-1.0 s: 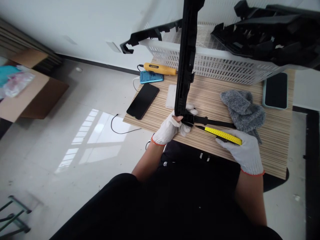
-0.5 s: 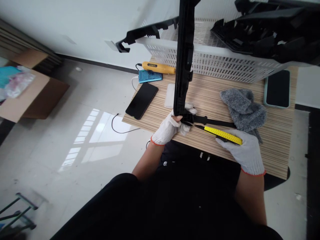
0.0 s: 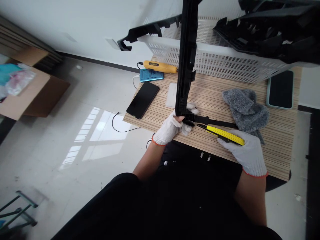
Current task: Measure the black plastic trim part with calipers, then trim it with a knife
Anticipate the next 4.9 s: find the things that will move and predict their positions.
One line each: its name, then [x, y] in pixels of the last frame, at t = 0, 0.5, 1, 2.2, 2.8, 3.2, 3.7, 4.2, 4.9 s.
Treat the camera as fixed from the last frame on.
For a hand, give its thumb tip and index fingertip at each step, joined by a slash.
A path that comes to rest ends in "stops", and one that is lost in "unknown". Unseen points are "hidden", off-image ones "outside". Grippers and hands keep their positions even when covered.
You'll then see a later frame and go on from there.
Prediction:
long black plastic trim part: [188, 51] [182, 67] [189, 42] [188, 45] [187, 46] [186, 42] [183, 36] [175, 45] [193, 48]
yellow utility knife: [222, 134] [212, 150] [212, 143] [226, 137] [227, 136] [223, 135] [224, 134] [226, 135] [228, 134]
left hand: [187, 116]/[195, 105] [187, 113]/[192, 110] [183, 108]/[190, 111] [183, 110]/[186, 109] [187, 109]/[187, 110] [185, 109]/[187, 113] [188, 108]/[186, 113] [188, 112]/[183, 100] [195, 118]/[191, 107]
right hand: [217, 139]/[220, 133] [216, 143]/[214, 133] [210, 146]/[209, 132] [223, 142]/[224, 133] [225, 141]/[227, 130] [222, 139]/[231, 132] [221, 137]/[232, 131] [221, 138]/[233, 131] [224, 138]/[234, 130]

